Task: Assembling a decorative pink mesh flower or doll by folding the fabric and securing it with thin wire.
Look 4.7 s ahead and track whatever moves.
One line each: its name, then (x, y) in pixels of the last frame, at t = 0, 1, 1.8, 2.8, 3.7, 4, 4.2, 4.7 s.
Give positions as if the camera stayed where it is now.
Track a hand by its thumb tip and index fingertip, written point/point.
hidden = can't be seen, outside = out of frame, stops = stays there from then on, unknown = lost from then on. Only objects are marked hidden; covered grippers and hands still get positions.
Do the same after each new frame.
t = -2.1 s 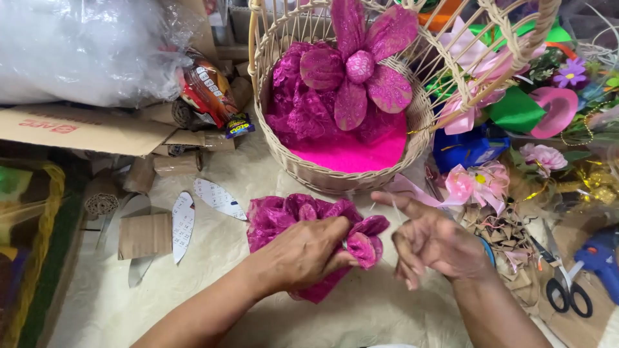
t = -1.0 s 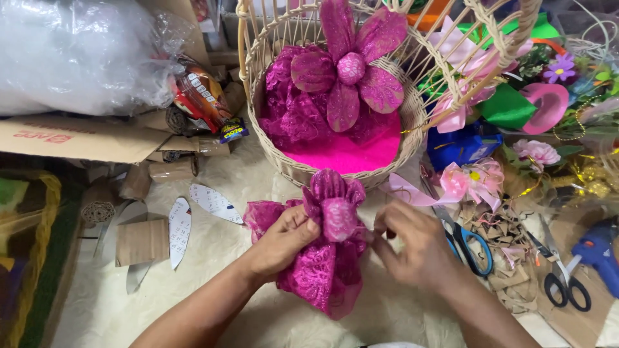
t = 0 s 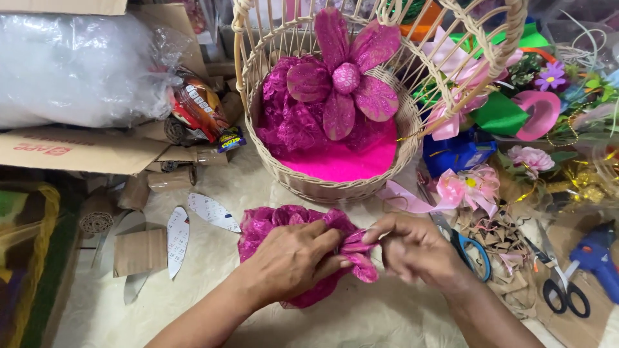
pink mesh fabric flower: (324, 242) (313, 243) (274, 240) (296, 270) (312, 266) (318, 258) (317, 259) (308, 256)
thin white wire tie: (346, 253) (327, 230) hidden hidden hidden hidden hidden hidden
left hand: (348, 262)/(330, 247) (318, 215)/(332, 215) (262, 254)/(260, 200) (260, 315)/(258, 299) (321, 321)/(314, 285) (331, 303)/(315, 260) (325, 287)/(316, 259) (312, 270)/(285, 238)
right hand: (388, 246)/(366, 241) (342, 261)/(334, 232) (362, 262)/(352, 261) (353, 193)/(355, 192) (312, 208)/(315, 203) (329, 197)/(337, 207) (329, 204)/(334, 214) (313, 229)/(315, 229)

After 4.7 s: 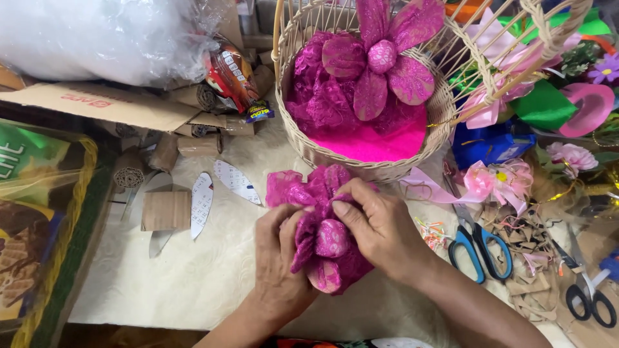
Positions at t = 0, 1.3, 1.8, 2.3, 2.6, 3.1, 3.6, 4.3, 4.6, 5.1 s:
pink mesh fabric flower: (327, 230) (328, 215) (340, 231) (344, 266) (347, 256) (345, 253) (344, 227) (355, 233) (352, 229) (336, 214)
left hand: (328, 245)/(306, 209) (325, 209)/(325, 195) (346, 228)/(347, 206) (336, 261)/(374, 230) (346, 238)/(373, 216) (346, 236)/(360, 226) (339, 219)/(351, 198) (360, 224)/(363, 186) (363, 217)/(363, 184) (341, 210)/(344, 191)
right hand: (335, 204)/(337, 204) (340, 217)/(338, 196) (351, 218)/(332, 202) (329, 244)/(317, 248) (333, 226)/(328, 232) (327, 210)/(322, 211) (365, 206)/(350, 175) (382, 199)/(371, 171) (377, 194)/(365, 187) (336, 236)/(335, 220)

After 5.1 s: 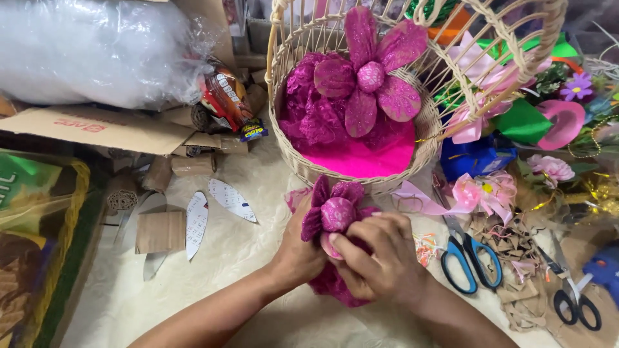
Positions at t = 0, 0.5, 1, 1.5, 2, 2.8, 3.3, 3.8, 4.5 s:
pink mesh fabric flower: (334, 230) (348, 243) (353, 256) (337, 236) (344, 242) (347, 247) (333, 249) (302, 232) (307, 234)
left hand: (339, 225)/(340, 206) (349, 230)/(343, 216) (363, 238)/(367, 222) (354, 231)/(356, 221) (353, 231)/(346, 223) (357, 240)/(353, 231) (350, 240)/(344, 217) (330, 228)/(331, 205) (344, 252)/(354, 219)
right hand: (335, 252)/(333, 236) (365, 231)/(363, 229) (372, 215)/(359, 218) (344, 256)/(342, 242) (354, 247)/(351, 216) (375, 230)/(364, 208) (352, 212)/(338, 212) (367, 212)/(351, 202) (333, 232)/(342, 228)

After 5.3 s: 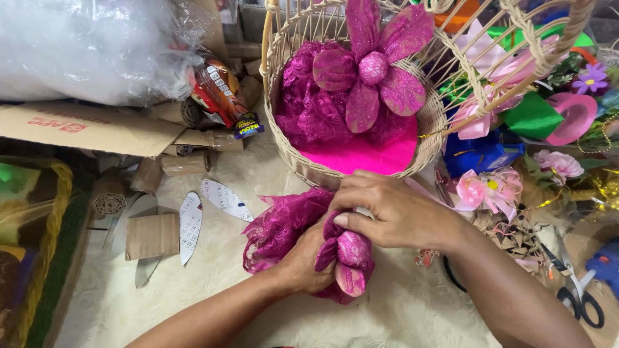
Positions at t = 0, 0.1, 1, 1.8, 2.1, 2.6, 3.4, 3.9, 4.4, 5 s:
pink mesh fabric flower: (314, 240) (313, 239) (302, 233) (322, 256) (324, 259) (331, 282) (336, 247) (346, 263) (350, 274) (355, 271)
left hand: (360, 252)/(364, 221) (359, 252)/(366, 220) (346, 252)/(343, 237) (344, 261)/(350, 259) (350, 270)/(339, 264) (340, 302)/(342, 291) (366, 265)/(359, 241) (394, 271)/(392, 254) (371, 308)/(402, 239) (389, 306)/(380, 246)
right hand: (336, 221)/(330, 217) (337, 224)/(332, 219) (361, 235)/(390, 231) (352, 233)/(373, 233) (354, 243)/(341, 218) (322, 271)/(313, 275) (398, 209)/(374, 191) (346, 255)/(362, 195) (354, 280)/(352, 251) (361, 219)/(339, 221)

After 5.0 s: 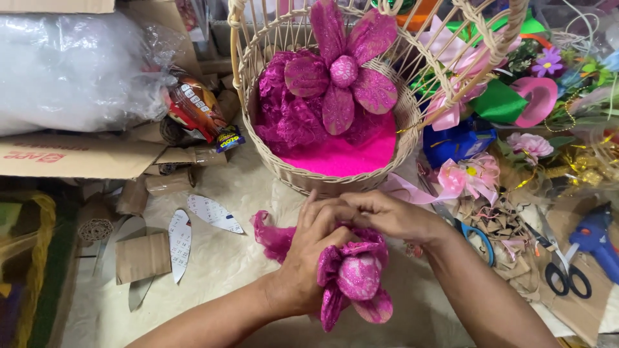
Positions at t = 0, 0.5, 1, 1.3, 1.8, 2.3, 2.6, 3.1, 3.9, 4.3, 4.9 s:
pink mesh fabric flower: (343, 269) (350, 262) (342, 248) (337, 242) (334, 236) (334, 234) (327, 225) (326, 228) (325, 235) (333, 249) (331, 235)
left hand: (377, 298)/(364, 241) (369, 280)/(375, 268) (361, 259)/(366, 248) (356, 244)/(349, 231) (373, 261)/(336, 207) (352, 231)/(341, 202) (336, 209)/(319, 182) (341, 214)/(327, 193) (350, 231)/(346, 223) (357, 243)/(358, 226) (353, 229)/(346, 197)
right hand: (345, 217)/(326, 222) (352, 221)/(334, 220) (367, 208)/(361, 195) (371, 220)/(374, 211) (362, 213)/(350, 213) (355, 207)/(341, 195) (380, 209)/(368, 210) (355, 228)/(355, 228) (339, 228)/(346, 215) (348, 200)/(353, 211) (368, 257)/(354, 229)

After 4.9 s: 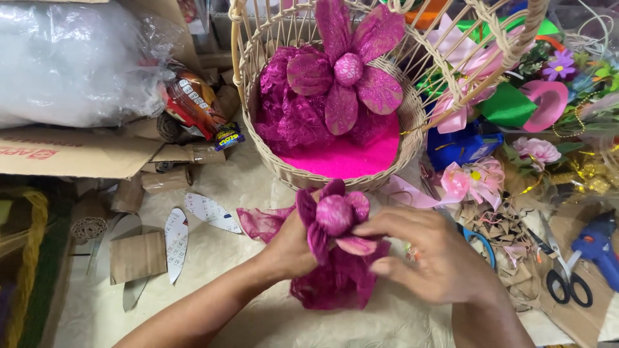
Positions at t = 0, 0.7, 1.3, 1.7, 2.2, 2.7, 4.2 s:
pink mesh fabric flower: (331, 240) (340, 246) (332, 239) (342, 252) (347, 258) (342, 249) (326, 227)
left hand: (353, 233)/(347, 200) (369, 282)/(361, 219) (359, 241)/(354, 211) (365, 258)/(353, 244) (363, 281)/(350, 252) (368, 288)/(363, 227) (347, 228)/(331, 188)
right hand: (369, 265)/(355, 235) (383, 224)/(366, 224) (375, 238)/(371, 247) (370, 240)/(365, 237) (381, 238)/(369, 234) (385, 224)/(391, 238) (318, 289)/(333, 241)

